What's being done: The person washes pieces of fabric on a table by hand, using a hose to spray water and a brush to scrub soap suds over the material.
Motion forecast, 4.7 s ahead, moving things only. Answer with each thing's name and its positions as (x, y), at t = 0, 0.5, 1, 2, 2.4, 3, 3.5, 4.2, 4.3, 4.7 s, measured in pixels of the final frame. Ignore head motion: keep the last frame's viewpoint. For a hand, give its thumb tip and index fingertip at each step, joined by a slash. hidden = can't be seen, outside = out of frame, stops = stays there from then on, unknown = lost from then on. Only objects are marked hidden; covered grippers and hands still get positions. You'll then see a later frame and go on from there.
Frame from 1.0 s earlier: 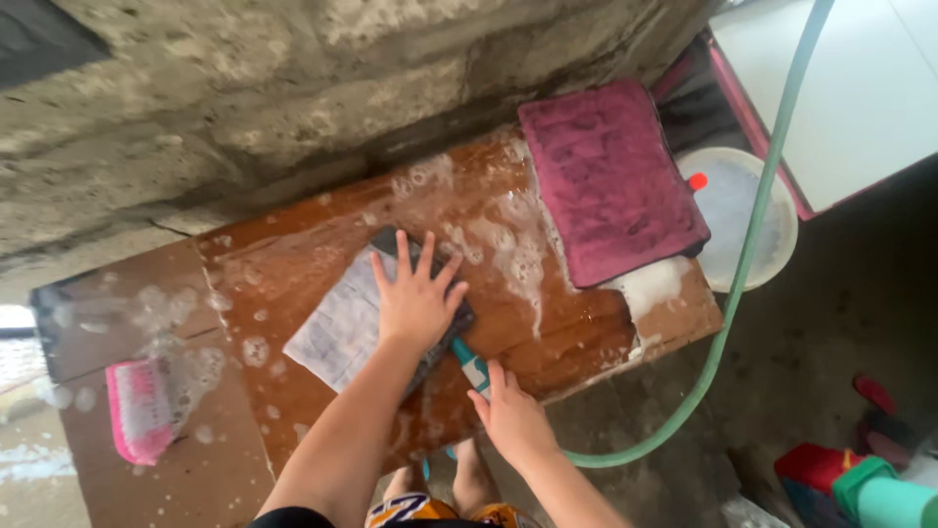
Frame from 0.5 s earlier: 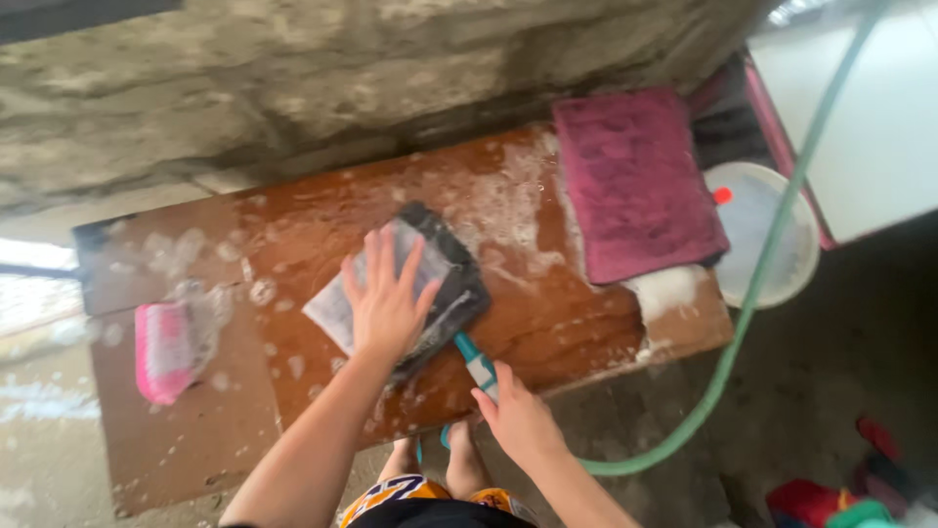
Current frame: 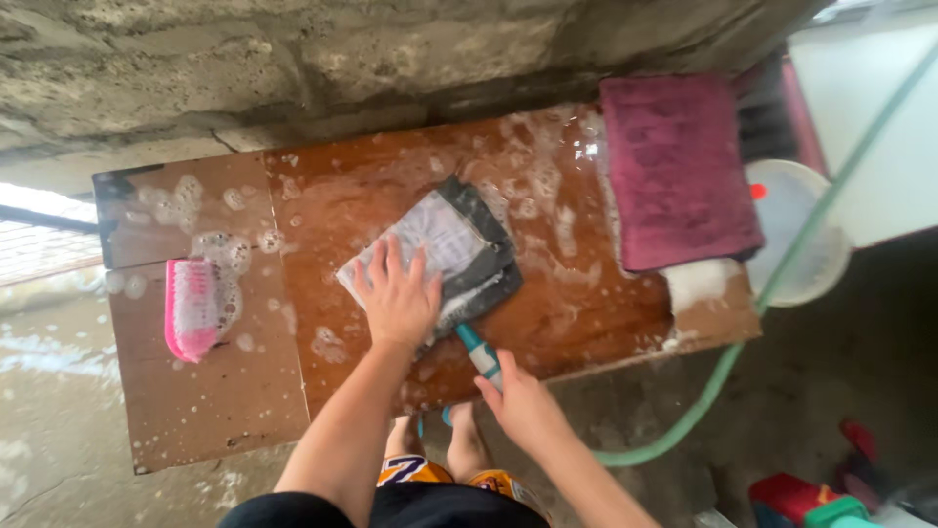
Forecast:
navy chevron-patterned cloth with white backing: (434, 264) (424, 250) (393, 231) (441, 268) (413, 273) (386, 291) (411, 278) (401, 252) (403, 255) (417, 247)
green hose with teal spray nozzle: (484, 356) (487, 341) (543, 379) (538, 410) (468, 391) (512, 340) (521, 327) (464, 391) (489, 377) (576, 267)
left hand: (440, 275)/(420, 244) (338, 188)/(339, 197) (484, 304)/(469, 254) (379, 343)/(391, 324) (325, 360)/(313, 352) (462, 283)/(445, 242) (496, 279)/(500, 231) (329, 311)/(298, 281) (317, 320)/(264, 303) (292, 322)/(264, 326)
right hand: (482, 380)/(499, 354) (486, 369)/(510, 358) (539, 404)/(563, 387) (552, 447)/(545, 396) (474, 427)/(477, 393) (517, 368)/(516, 353) (528, 354)/(529, 326) (472, 424)/(474, 383) (494, 408)/(497, 372) (578, 292)/(579, 282)

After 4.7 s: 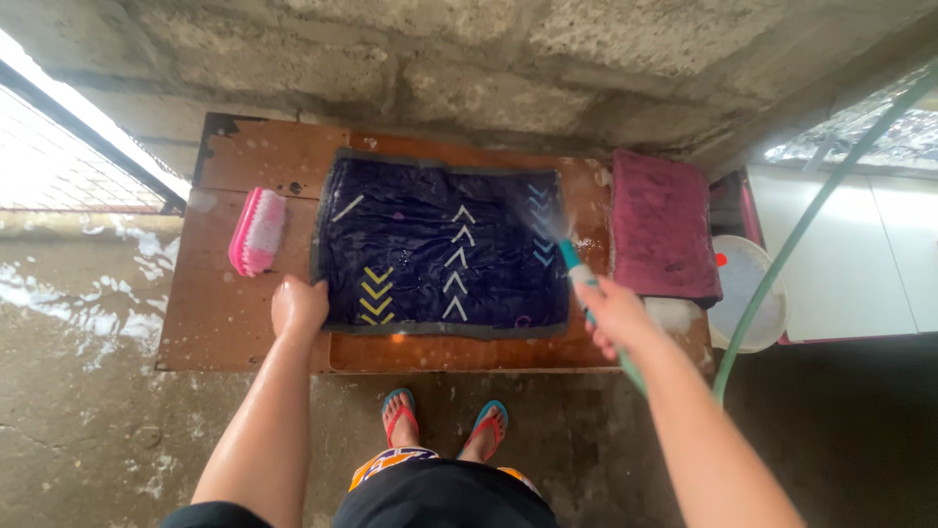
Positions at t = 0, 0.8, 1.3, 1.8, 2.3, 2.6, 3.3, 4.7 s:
navy chevron-patterned cloth with white backing: (444, 246) (440, 242) (438, 244) (437, 240) (440, 250) (471, 252) (482, 253) (445, 239)
green hose with teal spray nozzle: (580, 273) (402, 354) (481, 366) (417, 268) (566, 252) (572, 238) (538, 301) (539, 303)
left hand: (324, 282)/(296, 281) (319, 288)/(311, 287) (316, 292)/(314, 282) (316, 292)/(312, 289) (340, 268)/(319, 252) (484, 273)/(463, 242) (559, 348)/(562, 338) (430, 317)/(446, 277)
right hand: (580, 289)/(579, 288) (407, 381)/(401, 366) (491, 386)/(496, 350) (418, 280)/(426, 262) (567, 260)/(560, 254) (583, 250)/(577, 233) (551, 315)/(545, 288) (549, 319)/(546, 293)

